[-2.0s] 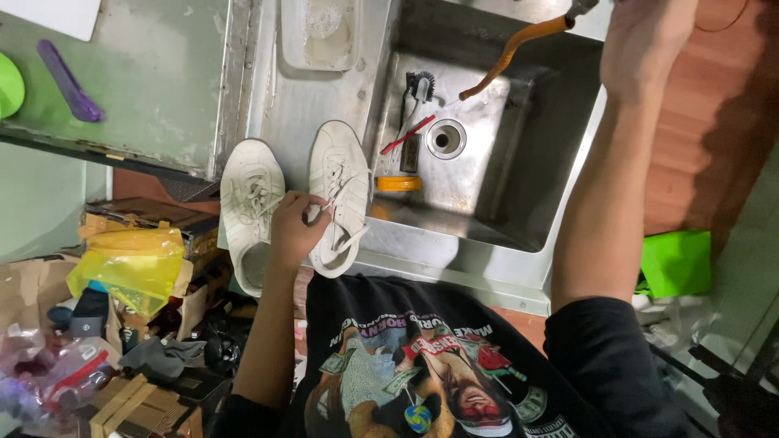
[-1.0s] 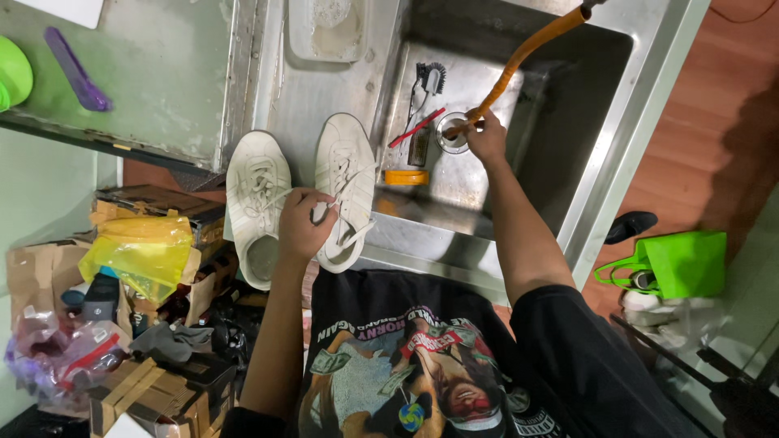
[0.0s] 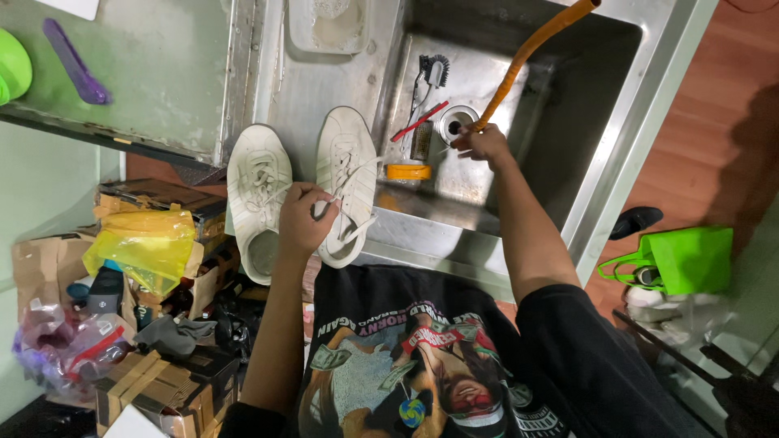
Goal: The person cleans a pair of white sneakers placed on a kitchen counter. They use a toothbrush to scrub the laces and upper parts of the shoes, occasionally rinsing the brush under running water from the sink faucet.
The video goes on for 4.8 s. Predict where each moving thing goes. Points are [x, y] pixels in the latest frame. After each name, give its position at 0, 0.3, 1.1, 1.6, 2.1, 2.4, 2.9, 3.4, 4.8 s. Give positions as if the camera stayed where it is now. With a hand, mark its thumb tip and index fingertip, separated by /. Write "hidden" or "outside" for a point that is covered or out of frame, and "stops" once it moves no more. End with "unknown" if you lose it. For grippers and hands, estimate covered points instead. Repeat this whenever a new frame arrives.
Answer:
orange faucet hose: [517, 62] [530, 47] [519, 55] [509, 52] stops
white shoelace: [343, 184] [343, 184] [338, 181] [334, 184] [328, 189] [335, 189] [325, 188] [323, 183] [327, 188]
left hand: [335, 202]/[330, 201] [331, 202]/[328, 199] [316, 191]/[315, 193] [307, 180]/[310, 191] [288, 176]/[308, 174] [333, 210]/[318, 188] [302, 173]/[282, 161] [218, 161]/[215, 155] [326, 203]/[318, 199]
right hand: [458, 130]/[461, 131] [471, 99]/[463, 98] [444, 131]/[464, 118] [345, 228]/[348, 201] [358, 222]/[361, 208] [357, 220]/[362, 208] [356, 222]/[359, 208] [363, 224]/[362, 211] [348, 209]/[355, 201]

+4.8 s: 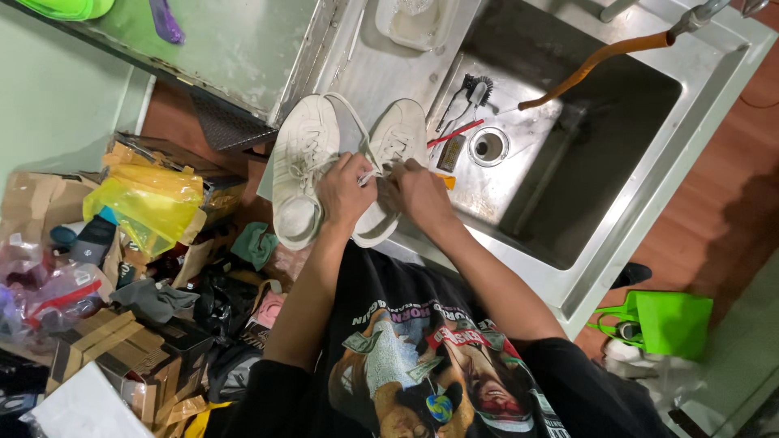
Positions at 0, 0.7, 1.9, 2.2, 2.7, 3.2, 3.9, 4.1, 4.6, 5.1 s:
white sneaker: [388, 168] [389, 169] [386, 167] [383, 169] [389, 166] [397, 169] [390, 181] [394, 180] [406, 171] [407, 189]
white shoelace: [376, 165] [376, 169] [397, 165] [392, 162] [392, 154] [396, 162] [380, 177] [388, 176] [385, 172] [354, 166]
left hand: [371, 179]/[367, 173] [368, 178]/[366, 175] [361, 177]/[361, 174] [371, 173]/[375, 167] [379, 173]/[373, 173] [399, 185]/[397, 184] [366, 210]/[355, 203] [379, 200]/[362, 186] [355, 179]/[354, 182] [286, 132]/[258, 142]
right hand: [392, 189]/[398, 184] [390, 186]/[389, 175] [465, 142]/[456, 143] [458, 189]/[455, 184] [384, 212]/[394, 187] [419, 198]/[418, 175] [428, 190]/[427, 177] [437, 195]/[436, 181] [444, 189]/[447, 177] [434, 204]/[439, 196]

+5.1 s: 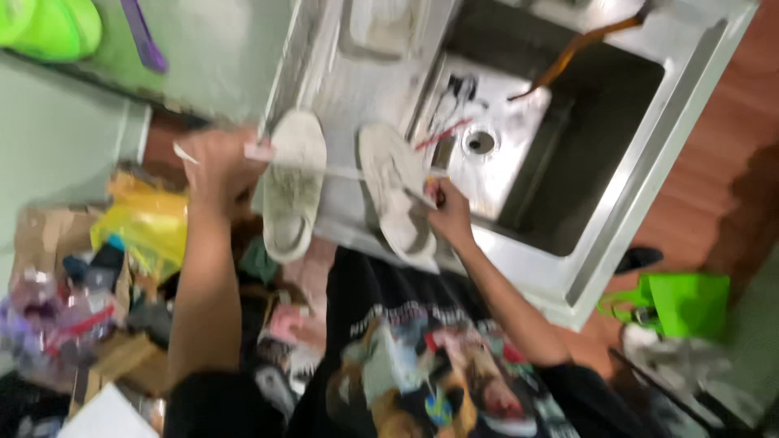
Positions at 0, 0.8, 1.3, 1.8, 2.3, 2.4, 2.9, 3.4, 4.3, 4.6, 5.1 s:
white sneaker: [397, 190] [387, 182] stops
white shoelace: [341, 172] [374, 175] [374, 171] [378, 171] stops
left hand: [270, 143]/[243, 156] [363, 191]/[363, 177] [371, 188]/[370, 176] [379, 184]/[378, 183] [372, 182]/[368, 180] [369, 174]/[365, 174] [356, 172]/[356, 170] [372, 179]/[369, 175] [340, 175]/[341, 166] [375, 183]/[378, 179] [370, 185]/[374, 179]
right hand: [425, 203]/[429, 195] [413, 197]/[415, 185] [399, 206]/[405, 182] [393, 239]/[391, 237] [401, 177]/[402, 177] [396, 175]/[395, 172] [398, 184]/[398, 180] [386, 190]/[390, 175] [399, 160]/[399, 162] [394, 167]/[396, 166] [392, 176]/[393, 174]

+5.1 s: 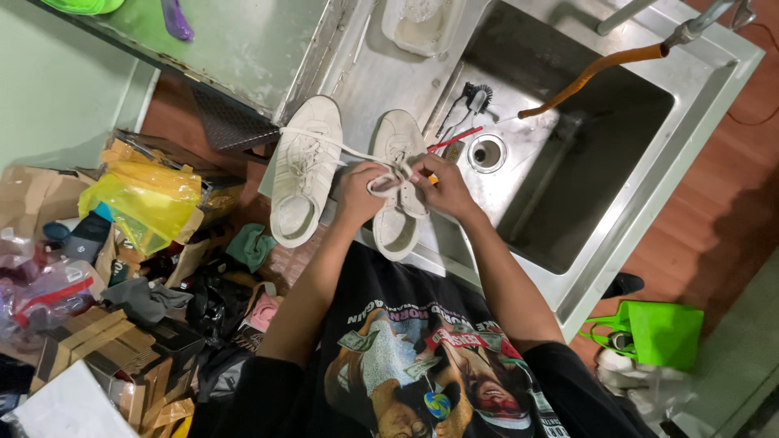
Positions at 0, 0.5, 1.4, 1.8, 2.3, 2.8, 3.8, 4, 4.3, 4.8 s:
left hand: [384, 181]/[388, 175] [360, 161]/[359, 168] [376, 171]/[374, 167] [360, 165]/[360, 161] [389, 169]/[388, 167] [404, 189]/[378, 162] [392, 184]/[393, 163] [377, 180]/[383, 160] [375, 172]/[383, 163] [382, 179]/[386, 171]
right hand: [407, 175]/[408, 173] [437, 177]/[432, 145] [412, 185]/[419, 168] [446, 153]/[446, 142] [405, 180]/[411, 178] [453, 168]/[445, 162] [401, 200]/[419, 168] [412, 199]/[422, 170] [416, 193]/[411, 165] [406, 172]/[410, 163]

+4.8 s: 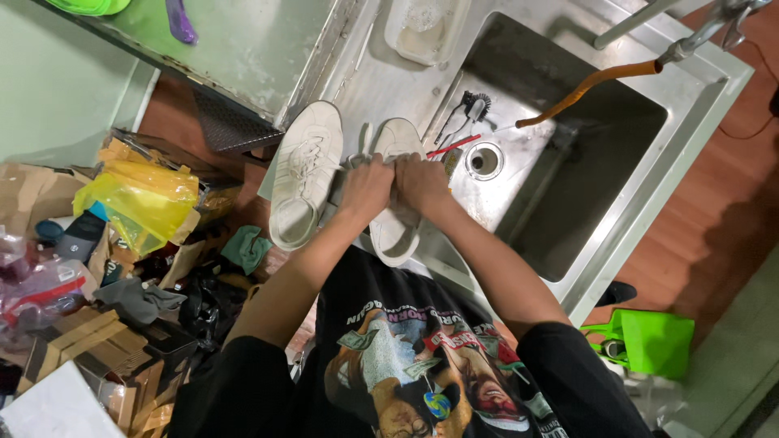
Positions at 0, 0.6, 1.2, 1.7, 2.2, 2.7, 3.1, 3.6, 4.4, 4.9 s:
white shoelace: [389, 162] [397, 175] [397, 175] [399, 175] [401, 176] [404, 178] [409, 175] [413, 174] [404, 173] [414, 168]
left hand: [381, 184]/[386, 176] [385, 181]/[390, 178] [389, 183]/[392, 177] [388, 184]/[392, 178] [390, 182]/[393, 177] [392, 183]/[395, 176] [395, 185]/[394, 180] stops
right hand: [405, 178]/[409, 169] [410, 188]/[409, 179] [404, 193]/[408, 184] [413, 160]/[413, 176] [418, 179]/[421, 185] [426, 185]/[423, 170] [428, 189]/[435, 177] [436, 176]/[442, 166] [419, 190]/[431, 187] [457, 167]/[463, 155]

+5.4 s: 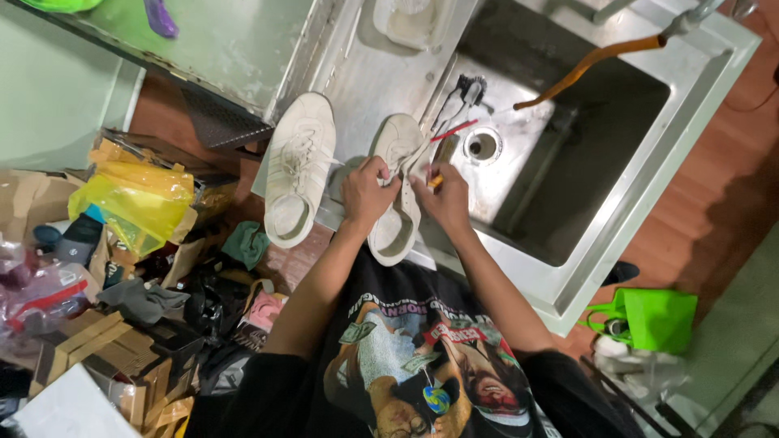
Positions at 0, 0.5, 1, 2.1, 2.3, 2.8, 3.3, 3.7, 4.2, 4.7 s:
white shoelace: [409, 159] [423, 151] [410, 165] stops
left hand: [396, 179]/[381, 179] [396, 180]/[382, 180] [394, 179]/[397, 176] [390, 180]/[390, 175] [393, 181]/[390, 180] [392, 187]/[391, 173] [385, 163]/[385, 163] [388, 175]/[386, 174] stops
right hand: [410, 179]/[427, 174] [518, 138]/[520, 138] [397, 209]/[410, 181] [417, 206]/[417, 187] stops

